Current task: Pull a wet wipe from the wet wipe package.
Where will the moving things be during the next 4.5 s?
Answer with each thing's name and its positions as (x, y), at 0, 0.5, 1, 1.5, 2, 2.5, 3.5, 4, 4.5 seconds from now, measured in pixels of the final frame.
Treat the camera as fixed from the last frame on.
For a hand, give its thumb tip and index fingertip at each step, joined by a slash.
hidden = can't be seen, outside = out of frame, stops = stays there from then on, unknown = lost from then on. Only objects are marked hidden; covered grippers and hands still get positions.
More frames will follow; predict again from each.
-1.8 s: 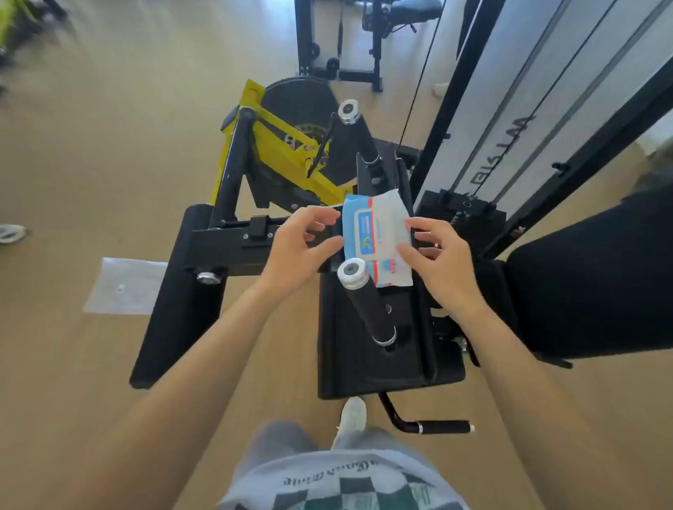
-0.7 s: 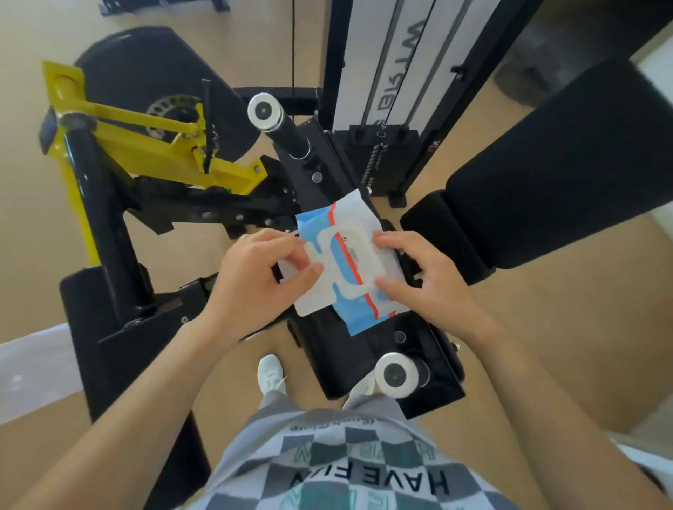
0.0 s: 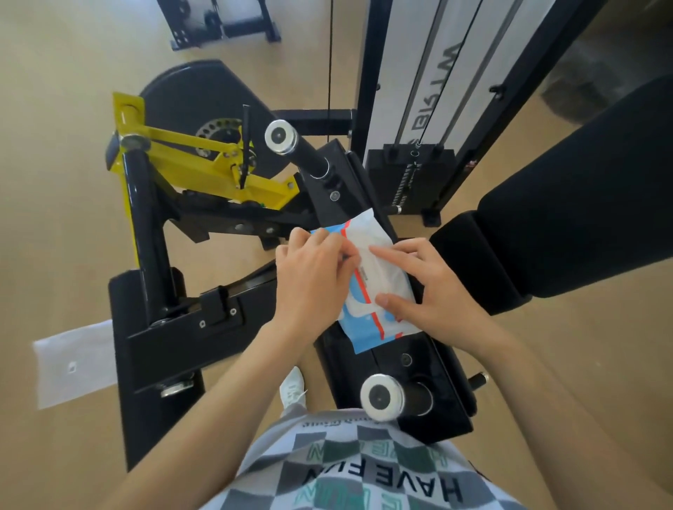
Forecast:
white wet wipe: hidden hidden hidden hidden hidden hidden (382, 253) (375, 247) (393, 231)
left hand: (353, 254)/(351, 258) (362, 323)/(356, 316) (358, 283)/(357, 272) (364, 270)/(365, 274) (359, 268)/(360, 267) (364, 277)/(369, 272) (381, 235)/(385, 230) (366, 265)/(366, 247) (374, 270)/(373, 255)
right hand: (376, 297)/(374, 248) (359, 289)/(371, 243) (359, 306)/(369, 245) (365, 310)/(372, 254) (370, 304)/(379, 255) (370, 302)/(380, 255) (361, 253)/(374, 249) (383, 236)/(378, 242) (388, 237)/(396, 220)

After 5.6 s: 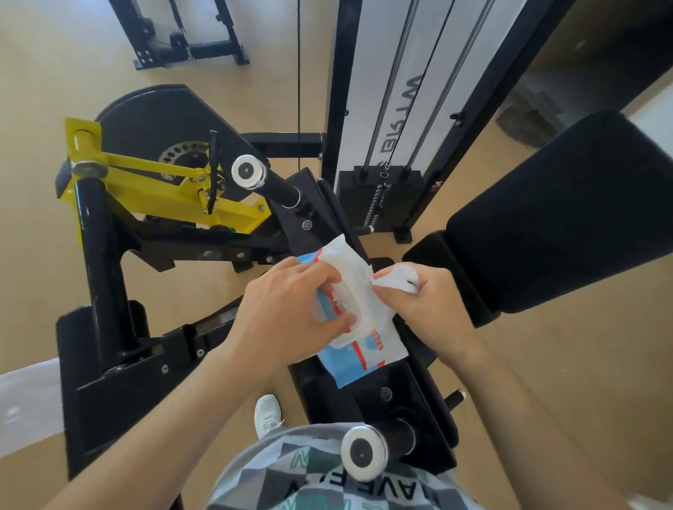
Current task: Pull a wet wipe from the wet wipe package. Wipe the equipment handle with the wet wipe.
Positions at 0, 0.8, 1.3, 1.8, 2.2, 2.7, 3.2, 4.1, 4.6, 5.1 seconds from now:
white wet wipe: (397, 279) (389, 280) (411, 280) (378, 269) (364, 273) (362, 261) (359, 260) (291, 173) (280, 188) (280, 188)
left hand: (358, 312)/(341, 276) (253, 276)/(261, 271) (348, 328)/(355, 312) (358, 260)/(347, 262) (337, 269)/(342, 263) (306, 254)/(325, 247) (323, 239)/(321, 244) (235, 164)/(240, 169) (241, 165)/(246, 177) (233, 165)/(245, 180)
right hand: (372, 281)/(373, 285) (355, 295)/(366, 281) (403, 261)/(391, 264) (399, 246)/(373, 245) (407, 234)/(390, 236) (426, 235)/(413, 236) (407, 229)/(399, 233) (294, 177)/(280, 161) (283, 198)/(277, 175) (277, 197)/(279, 174)

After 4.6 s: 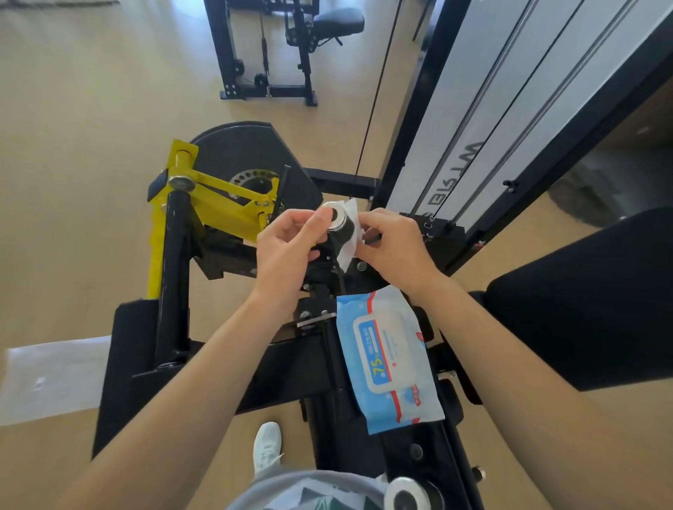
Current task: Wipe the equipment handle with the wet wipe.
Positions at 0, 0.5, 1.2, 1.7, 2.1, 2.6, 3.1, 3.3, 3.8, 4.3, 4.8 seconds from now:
white wet wipe: (350, 231) (351, 231) (351, 225) (339, 221) (346, 230) (349, 244) (332, 170) (338, 201) (353, 224) (351, 222) (354, 228)
left hand: (326, 208)/(325, 218) (323, 209)/(324, 221) (341, 255)/(329, 231) (320, 230)/(320, 210) (321, 238)/(327, 219) (335, 242)/(331, 238) (305, 168)/(301, 163) (315, 206)/(323, 197) (325, 234)/(337, 226) (323, 233)/(333, 228) (333, 240)/(339, 236)
right hand: (349, 239)/(346, 218) (343, 238)/(349, 218) (339, 233)/(350, 211) (348, 218)/(341, 200) (357, 220)/(344, 208) (357, 234)/(358, 224) (353, 176)/(369, 157) (353, 208)/(352, 175) (360, 227)/(353, 217) (357, 226)/(353, 219) (360, 235)/(358, 230)

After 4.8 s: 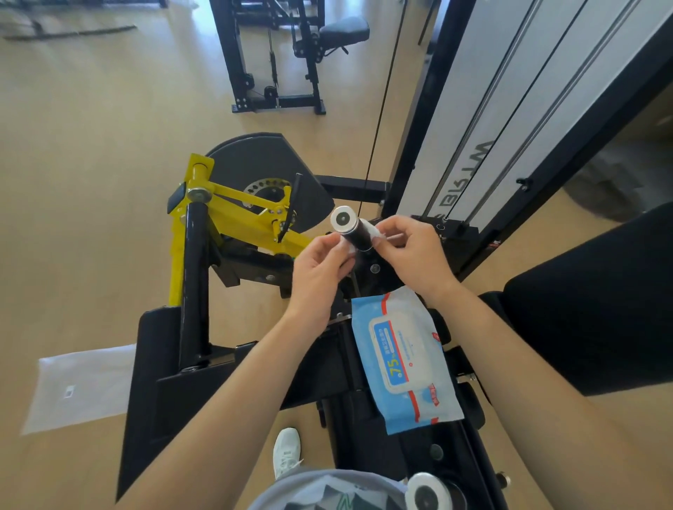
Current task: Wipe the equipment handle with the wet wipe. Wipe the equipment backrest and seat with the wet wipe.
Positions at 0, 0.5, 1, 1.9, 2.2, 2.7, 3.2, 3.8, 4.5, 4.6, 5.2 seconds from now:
white wet wipe: (366, 231) (373, 253) (421, 448) (451, 492) (439, 494) (433, 505) outside outside outside outside outside
left hand: (345, 243)/(352, 239) (335, 264)/(349, 273) (381, 464)/(385, 467) (414, 508)/(424, 491) (399, 486)/(411, 456) (398, 488)/(414, 452) outside outside/(434, 489) outside/(422, 506) outside outside
right hand: (372, 238)/(370, 233) (399, 263)/(405, 262) (444, 453)/(454, 453) (465, 504)/(448, 475) outside/(451, 482) outside/(454, 456) outside/(458, 494) outside/(449, 466) outside/(451, 472) outside/(458, 494) outside

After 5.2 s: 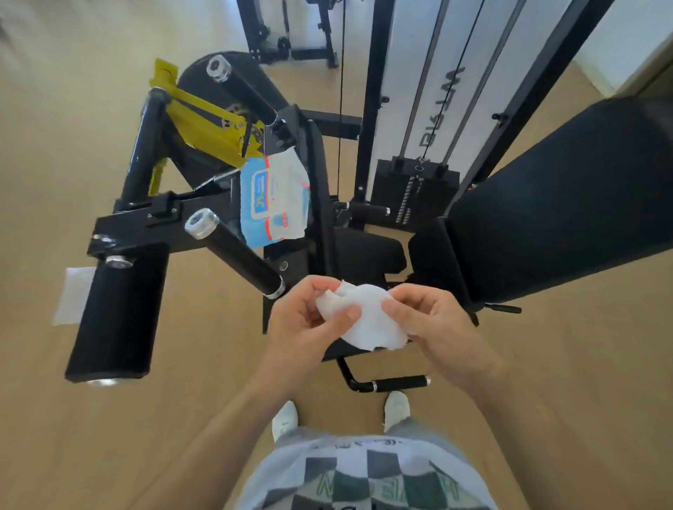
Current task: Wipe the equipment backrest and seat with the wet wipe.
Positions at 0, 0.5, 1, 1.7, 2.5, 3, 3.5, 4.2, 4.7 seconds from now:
white wet wipe: (364, 315) (429, 289) (409, 265) (377, 275) (332, 288) (336, 294) (341, 269) (330, 258) (330, 267)
left hand: (361, 308)/(347, 294) (406, 309)/(413, 261) (398, 284)/(400, 279) (367, 316)/(368, 309) (335, 305)/(331, 307) (336, 329)/(340, 331) (359, 309)/(341, 292) (345, 317)/(362, 320) (327, 321)/(302, 312)
right hand: (381, 301)/(373, 305) (453, 255)/(443, 269) (427, 215)/(421, 225) (376, 230)/(367, 235) (337, 269)/(334, 261) (348, 300)/(337, 280) (340, 238)/(337, 231) (327, 284)/(315, 242) (328, 311)/(323, 255)

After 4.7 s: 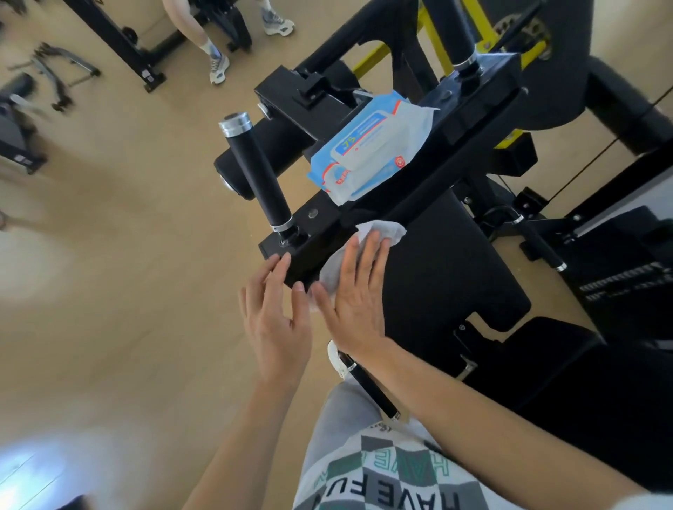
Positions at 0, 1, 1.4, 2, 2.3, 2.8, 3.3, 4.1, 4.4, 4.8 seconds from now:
white wet wipe: (355, 250) (463, 153) (443, 169) (469, 149) (498, 116) (452, 169) (499, 117) (520, 96) (529, 102) (516, 121)
left hand: (292, 284)/(281, 258) (390, 175)/(385, 140) (390, 172)/(383, 143) (446, 140)/(450, 94) (439, 142)/(446, 97) (439, 140)/(445, 97) (429, 153)/(437, 108) stops
right hand: (314, 278)/(362, 236) (446, 143)/(499, 126) (428, 167)/(471, 137) (451, 149)/(497, 120) (485, 113)/(530, 87) (432, 176)/(471, 140) (510, 91)/(500, 95) (543, 33)/(480, 88) (584, 37)/(503, 89) (552, 74)/(490, 104)

